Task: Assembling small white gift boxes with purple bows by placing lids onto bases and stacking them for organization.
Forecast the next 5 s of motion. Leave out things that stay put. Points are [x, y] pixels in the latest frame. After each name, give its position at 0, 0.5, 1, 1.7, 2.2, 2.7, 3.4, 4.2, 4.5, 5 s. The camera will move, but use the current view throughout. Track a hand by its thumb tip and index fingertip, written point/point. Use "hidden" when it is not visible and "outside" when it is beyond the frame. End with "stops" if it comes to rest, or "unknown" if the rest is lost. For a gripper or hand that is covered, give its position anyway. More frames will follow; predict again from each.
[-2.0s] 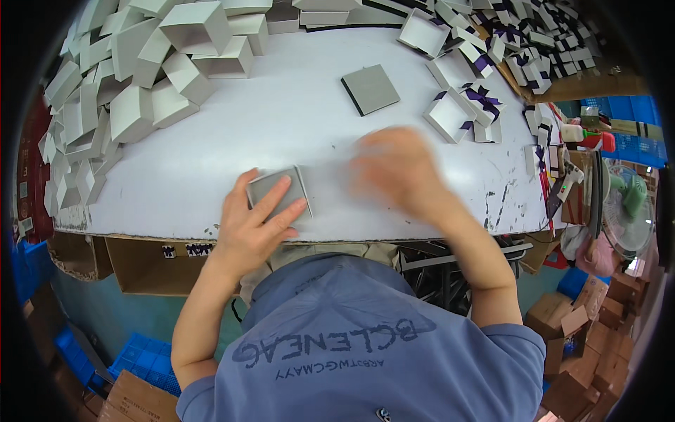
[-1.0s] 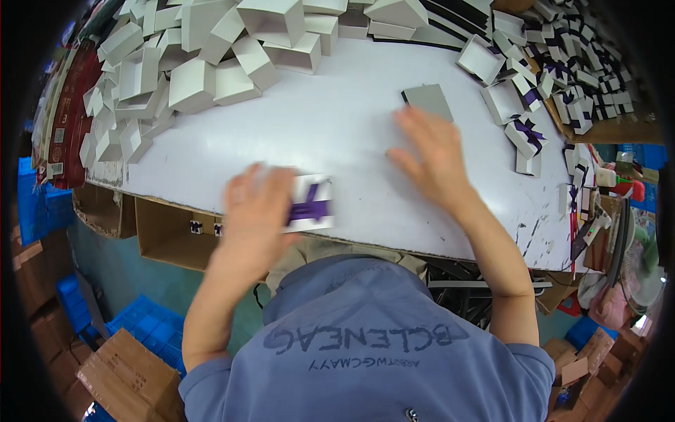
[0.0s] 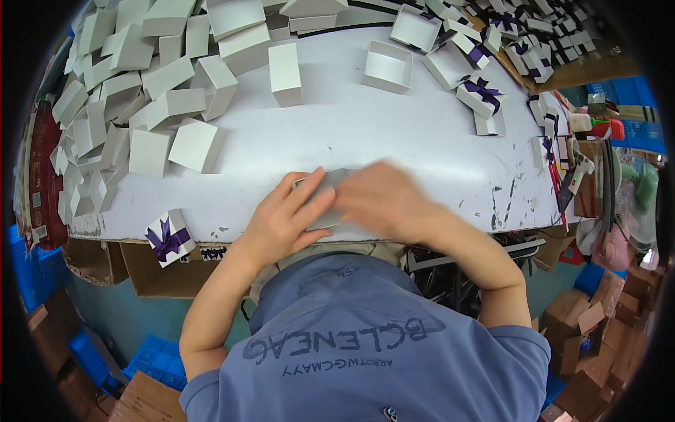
white box base: [320, 203] [325, 201] [311, 216] hidden hidden hidden hidden hidden hidden hidden
white lid with purple bow: [480, 97] [342, 171] [313, 208] hidden hidden hidden hidden hidden hidden hidden
white box base: [285, 74] [285, 74] [285, 74] [285, 74] [285, 175] [314, 196] [272, 203] [252, 210] [201, 216] [201, 216]
grey foam pad: hidden hidden hidden outside [334, 63] [321, 182] [279, 201] hidden hidden hidden
white lid with purple bow: hidden hidden hidden hidden [411, 120] [411, 120] [307, 119] [250, 205] [193, 218] [193, 218]
white box base: [388, 66] [388, 66] [388, 66] [388, 66] [388, 66] [388, 66] [388, 66] [388, 66] [380, 167] [338, 181]
grey foam pad: hidden hidden hidden hidden hidden [343, 65] [343, 65] [343, 65] [341, 66] [340, 177]
left hand: [321, 233]/[331, 197] [323, 231]/[304, 169] [303, 234]/[300, 180] [286, 124]/[297, 73] [292, 201]/[271, 187] [327, 225]/[325, 176] [277, 232]/[292, 201] [263, 238]/[240, 178] [381, 218]/[365, 165] [337, 214]/[338, 162]
right hand: [358, 203]/[350, 186] [354, 202]/[353, 149] [344, 202]/[327, 159] [395, 13]/outside [353, 84]/[336, 45] [351, 209]/[341, 201] [336, 82]/[324, 84] [304, 142]/[302, 112] [356, 74]/[357, 61] [387, 176]/[377, 165]

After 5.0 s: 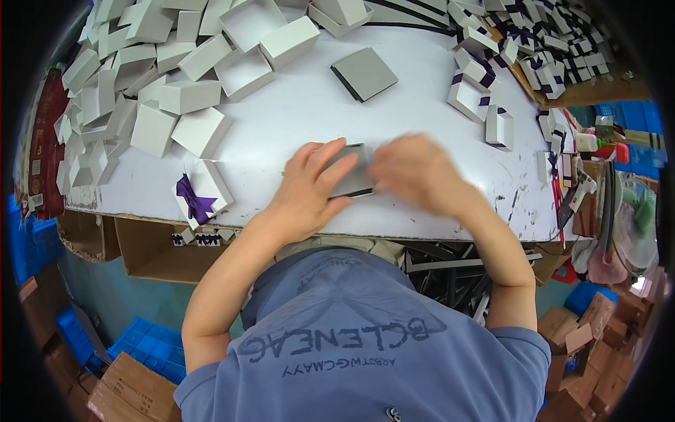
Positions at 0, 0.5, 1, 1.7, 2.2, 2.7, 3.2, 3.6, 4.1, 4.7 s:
white box base: [346, 174] [316, 182] [315, 191] [311, 194] hidden hidden hidden hidden hidden hidden
grey foam pad: [349, 170] [317, 184] hidden hidden hidden hidden hidden hidden hidden hidden
white lid with purple bow: [468, 97] [345, 138] [314, 181] [307, 185] [157, 208] [157, 208] [157, 208] [157, 208] [157, 208] hidden
white box base: [201, 132] [201, 132] [201, 132] [201, 132] [201, 132] [307, 175] [294, 177] [325, 181] [261, 199] hidden
grey foam pad: [365, 74] [365, 74] [365, 74] [365, 74] [357, 74] [324, 156] [291, 177] hidden hidden hidden
white lid with purple bow: hidden [468, 75] [468, 75] [468, 75] [468, 75] [468, 75] [478, 76] [327, 166] [254, 193] [182, 210]
white box base: hidden [187, 93] [187, 93] [187, 93] [187, 93] [187, 93] [187, 93] [187, 93] [187, 93] [288, 159]
grey foam pad: hidden hidden hidden hidden hidden [349, 82] [349, 82] [349, 82] [349, 82] [344, 136]
left hand: [341, 208]/[348, 155] [317, 210]/[301, 154] [317, 203]/[308, 138] [310, 210]/[306, 145] [229, 168]/[185, 122] [308, 205]/[286, 139] [288, 214]/[314, 184] [326, 205]/[310, 140] [262, 219]/[236, 169] [287, 182]/[276, 129]
right hand: [395, 174]/[387, 162] [350, 120]/[339, 112] [327, 177]/[319, 144] [328, 216]/[307, 168] [353, 96]/[362, 82] [354, 179]/[348, 172] [472, 91]/[484, 70] [355, 197]/[340, 147] [351, 146]/[350, 101] [384, 153]/[380, 142]

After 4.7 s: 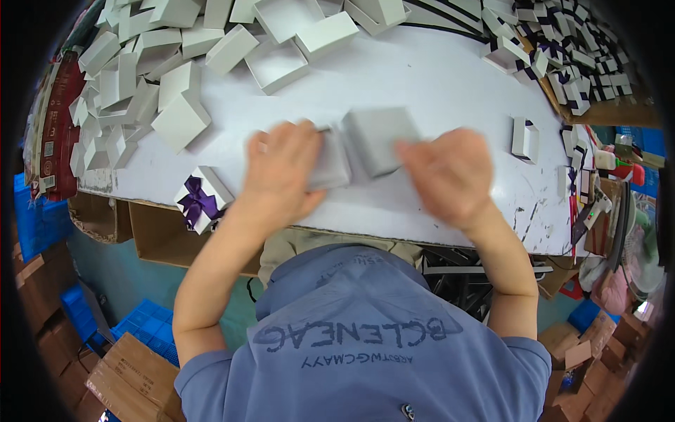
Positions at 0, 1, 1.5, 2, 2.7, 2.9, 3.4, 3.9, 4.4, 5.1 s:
white box base: [322, 158] [369, 188] [376, 188] hidden hidden hidden hidden hidden hidden hidden
grey foam pad: [382, 140] [363, 189] hidden hidden hidden hidden hidden hidden hidden hidden
white lid with purple bow: [524, 139] [391, 149] [380, 180] [167, 217] hidden hidden hidden hidden hidden hidden
white box base: hidden hidden [262, 72] [262, 72] [265, 80] [284, 93] [303, 132] [310, 162] [306, 171] [301, 183]
grey foam pad: hidden hidden hidden hidden hidden hidden hidden [443, 73] [476, 122] [300, 183]
white lid with purple bow: hidden hidden hidden hidden [384, 107] [384, 107] [384, 107] [384, 107] [384, 107] [411, 117]
left hand: [312, 179]/[307, 124] [354, 218]/[337, 142] [346, 202]/[358, 141] [178, 227]/[138, 213] [292, 109]/[288, 88] [296, 116]/[294, 110] [313, 160]/[308, 154] [427, 59]/[450, 28] [332, 145]/[334, 76] [302, 217]/[317, 188]
right hand: [416, 159]/[413, 147] [407, 123]/[387, 117] [339, 197]/[355, 138] [561, 142]/[574, 145] [459, 34]/outside [457, 31]/[452, 9] [470, 76]/[470, 56] [465, 78]/[456, 66] [479, 149]/[483, 136] [418, 157]/[412, 145]

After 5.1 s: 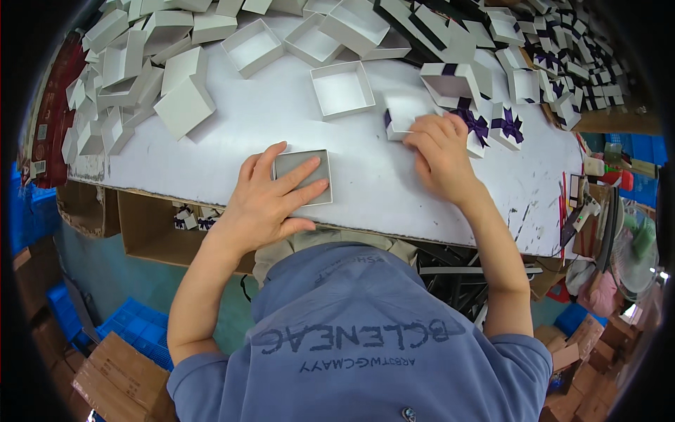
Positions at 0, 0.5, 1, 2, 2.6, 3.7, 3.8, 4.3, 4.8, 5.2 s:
white box base: [303, 177] [345, 197] hidden hidden hidden hidden hidden hidden hidden hidden
white lid with purple bow: [409, 117] [346, 189] [289, 185] [129, 183] stops
white box base: [342, 89] [342, 89] [342, 89] [308, 159] [346, 180] [171, 177] stops
white lid with purple bow: [450, 84] [450, 84] [450, 84] [435, 82] [350, 171] [166, 171] stops
white box base: hidden hidden hidden hidden [350, 25] [305, 36] [326, 88] [367, 165] [360, 170] [361, 175]
grey foam pad: hidden hidden hidden hidden hidden [411, 81] [436, 64] [363, 166] [344, 182] hidden
white lid with purple bow: [468, 129] [468, 129] [468, 129] [468, 129] [468, 129] [468, 129] [468, 129] [468, 129] [370, 146] [365, 164]
left hand: [301, 212]/[318, 182] [336, 217]/[348, 152] [295, 190]/[282, 120] [309, 198]/[323, 171] [329, 202]/[345, 131] [312, 81]/[316, 63] [318, 126]/[318, 112] [360, 200]/[369, 150] [348, 200]/[348, 148] [343, 199]/[356, 134]
right hand: [417, 154]/[413, 142] [349, 169]/[343, 153] [430, 51]/[442, 31] [436, 99]/[437, 75] [362, 204]/[339, 186] [442, 95]/[426, 72] [443, 94]/[435, 69] [395, 195]/[379, 162] [361, 190]/[366, 126] [360, 214]/[354, 149]

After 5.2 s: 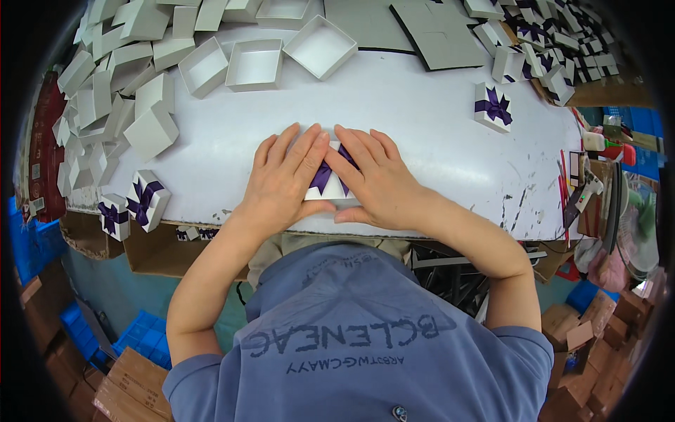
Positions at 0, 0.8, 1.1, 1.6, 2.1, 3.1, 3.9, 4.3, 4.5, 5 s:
white box base: [331, 179] [192, 185] [192, 185] [192, 185] [192, 185] hidden hidden hidden hidden hidden
white lid with purple bow: [331, 170] [185, 180] [185, 180] [185, 180] [185, 180] [185, 180] [185, 180] hidden hidden hidden
white box base: [321, 47] [335, 117] [358, 162] [341, 176] [320, 176] hidden hidden hidden hidden hidden
grey foam pad: hidden [415, 65] [354, 161] [341, 181] hidden hidden hidden hidden hidden hidden
white lid with purple bow: [493, 108] [493, 108] [493, 108] [374, 149] [318, 168] [185, 182] [185, 182] hidden hidden hidden
white box base: [254, 64] [254, 64] [254, 64] [254, 64] [254, 64] [308, 150] [332, 166] [220, 179] [210, 182] [182, 192]
grey foam pad: hidden hidden hidden [400, 20] [400, 20] [311, 145] hidden hidden hidden hidden
white lid with purple bow: hidden hidden hidden [501, 60] [501, 60] [501, 60] [331, 157] [214, 175] [174, 187] [174, 187]
white box base: [204, 66] [204, 66] [204, 66] [204, 66] [204, 66] [204, 66] [204, 66] [204, 66] [204, 66] [277, 138]
grey foam pad: hidden hidden hidden hidden hidden hidden hidden [446, 36] [443, 24] [365, 143]
grey foam pad: hidden hidden hidden hidden hidden [454, 60] [454, 60] [459, 68] [450, 79] [412, 127]
left hand: [323, 203]/[325, 137] [331, 143]/[325, 122] [354, 193]/[355, 134] [334, 205]/[348, 163] [303, 194]/[304, 134] [314, 191]/[327, 144] [328, 189]/[333, 121] [219, 207]/[187, 162] [210, 168]/[174, 129] [273, 172]/[263, 157]
right hand: [341, 217]/[325, 152] [438, 85]/[427, 71] [378, 190]/[358, 170] [382, 180]/[387, 122] [373, 131]/[362, 90] [403, 114]/[399, 96] [339, 148]/[333, 123] [434, 34]/[456, 16] [430, 38]/[449, 13] [383, 166]/[361, 145]

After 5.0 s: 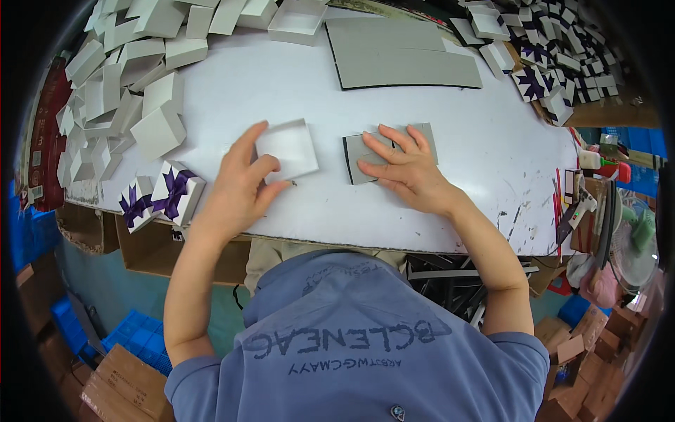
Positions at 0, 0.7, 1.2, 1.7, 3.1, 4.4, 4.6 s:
white box base: [286, 150] [330, 186] [289, 184] [319, 182] [159, 217] stops
grey foam pad: [368, 157] [335, 174] [289, 183] hidden hidden hidden hidden
white lid with purple bow: [530, 82] [530, 82] [519, 86] [319, 173] [149, 216] stops
white box base: [158, 132] [158, 132] [158, 132] [158, 132] [306, 181] [332, 186] [334, 198]
grey foam pad: [416, 145] [412, 154] [412, 154] [412, 154] [310, 176] hidden hidden
white lid with purple bow: hidden hidden hidden [515, 105] [515, 105] [329, 178] [331, 187]
left hand: [277, 182]/[268, 167] [325, 211]/[310, 148] [290, 219]/[309, 190] [322, 204]/[307, 127] [311, 214]/[320, 177] [327, 209]/[311, 128] [330, 216]/[335, 151]
right hand: [384, 180]/[364, 159] [365, 193]/[342, 187] [494, 75]/[499, 67] [324, 181]/[325, 135] [405, 154]/[401, 141] [346, 211]/[333, 146] [346, 222]/[342, 156]

